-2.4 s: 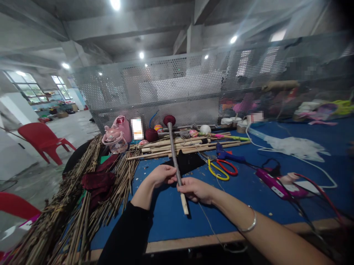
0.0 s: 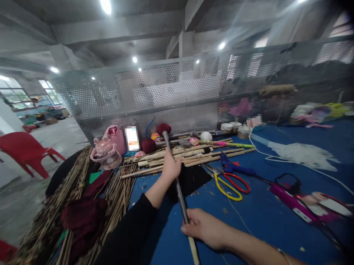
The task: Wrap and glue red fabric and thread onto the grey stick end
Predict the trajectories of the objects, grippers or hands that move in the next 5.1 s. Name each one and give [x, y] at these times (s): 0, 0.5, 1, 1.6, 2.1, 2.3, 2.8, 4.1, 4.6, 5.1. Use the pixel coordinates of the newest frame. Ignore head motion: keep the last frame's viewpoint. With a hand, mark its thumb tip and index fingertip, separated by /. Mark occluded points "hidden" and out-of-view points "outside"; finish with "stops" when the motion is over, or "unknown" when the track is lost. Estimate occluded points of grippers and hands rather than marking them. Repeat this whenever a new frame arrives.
grey-wrapped stick with dark red ball head: [178, 185] [173, 172] [175, 180] [169, 180] [174, 180] [171, 178] [171, 182] [176, 184] [178, 183] [180, 181]
thin beige thread: [238, 214] [234, 241] outside outside outside outside outside outside outside outside
left hand: [181, 157]/[169, 149] [171, 135]/[170, 136] [179, 176]/[178, 180] [176, 181]/[175, 186] [182, 179]/[180, 184] [180, 177]/[177, 185] [179, 180]/[177, 186] [186, 188]/[184, 185] [187, 188]/[187, 187] [188, 188]/[190, 187]

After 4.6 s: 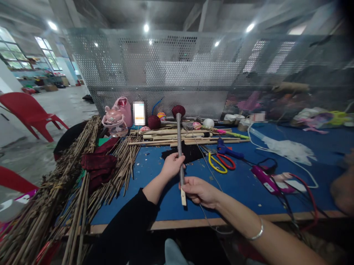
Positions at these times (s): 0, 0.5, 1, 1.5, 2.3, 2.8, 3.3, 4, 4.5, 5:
thin beige thread: [210, 224] [213, 227] [217, 229] [219, 228] [219, 220] [218, 209] [220, 211] [224, 211] [224, 210] [222, 205]
left hand: [186, 157]/[186, 157] [187, 156]/[188, 157] [186, 159]/[185, 157] [187, 161]/[184, 162] [187, 161]/[184, 156] [179, 149]/[179, 153] [189, 194]/[180, 202] [190, 188]/[184, 195] [194, 190]/[187, 195] [188, 191]/[183, 196]

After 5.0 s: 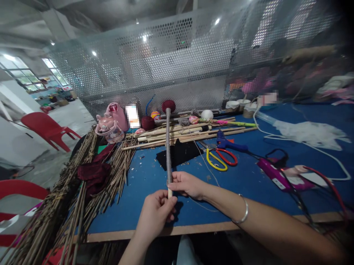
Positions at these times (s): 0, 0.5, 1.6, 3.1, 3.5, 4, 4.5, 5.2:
grey-wrapped stick with dark red ball head: [168, 152] [172, 155] [182, 153] [180, 154] [177, 155] [174, 156] [177, 156] [174, 154]
thin beige thread: [213, 211] [220, 193] [219, 192] [212, 188] [209, 187] [208, 186] stops
left hand: [177, 196]/[175, 201] [174, 200]/[171, 207] [173, 192]/[179, 208] [173, 199]/[170, 217] [171, 201]/[166, 214] [172, 201]/[167, 217] [171, 201]/[166, 219] [169, 200]/[174, 222]

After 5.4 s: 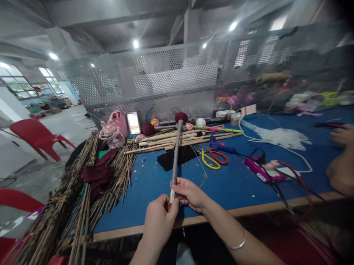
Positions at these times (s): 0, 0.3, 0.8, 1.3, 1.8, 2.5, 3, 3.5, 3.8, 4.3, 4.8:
grey-wrapped stick with dark red ball head: [176, 155] [176, 155] [177, 155] [174, 157] [177, 156] [175, 158] [171, 155] [167, 157] stops
thin beige thread: [206, 177] [205, 177] [205, 176] [206, 176] [205, 178] [205, 178] [204, 178] [191, 187] [190, 194] [187, 181] [189, 172]
left hand: [176, 198]/[173, 213] [173, 196]/[175, 214] [173, 197]/[175, 218] [175, 198]/[176, 220] [171, 197]/[179, 218] [178, 204]/[178, 214] [167, 180]/[171, 190] [168, 187]/[168, 189] [168, 186]/[168, 190] [169, 186]/[171, 184] [169, 186]/[171, 184]
right hand: [171, 186]/[173, 186] [173, 187]/[173, 188] [172, 187]/[172, 188] [171, 189]/[172, 190] [172, 189]/[172, 188] [170, 192]/[172, 191] [170, 200]/[170, 196] [193, 183]/[192, 178] [191, 200]/[188, 194] [175, 187]/[174, 188] [170, 182]/[164, 182]

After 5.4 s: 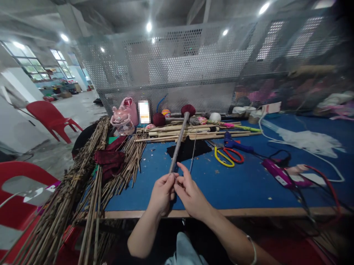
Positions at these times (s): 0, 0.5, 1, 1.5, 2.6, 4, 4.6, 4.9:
thin beige thread: [191, 166] [191, 163] [191, 162] [185, 161] [185, 168] [201, 176] [197, 164] [197, 163]
left hand: [175, 174]/[178, 176] [175, 175]/[176, 182] [176, 176]/[176, 184] [175, 175]/[176, 183] [163, 171]/[172, 170] unknown
right hand: [176, 184]/[176, 164] [178, 177]/[175, 178] [182, 175]/[182, 180] [213, 162]/[212, 167] [183, 181]/[187, 183] [195, 195]/[198, 205] [183, 174]/[180, 170] [183, 185]/[186, 182]

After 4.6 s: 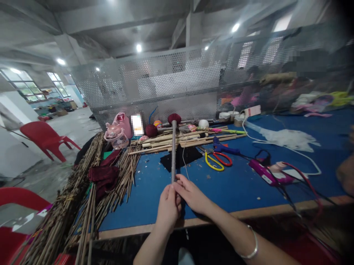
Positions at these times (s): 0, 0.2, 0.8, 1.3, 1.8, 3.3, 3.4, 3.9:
thin beige thread: [186, 171] [186, 170] [187, 175] [186, 172] [186, 168] [185, 160] stops
left hand: [175, 181]/[178, 190] [175, 181]/[177, 189] [178, 177]/[179, 176] [182, 166]/[182, 169] [181, 160]/[180, 158] [178, 157]/[177, 156] stops
right hand: [173, 182]/[171, 178] [174, 193]/[178, 190] [177, 193]/[182, 200] [177, 188]/[180, 194] [178, 184]/[179, 189] [175, 183]/[175, 186] stops

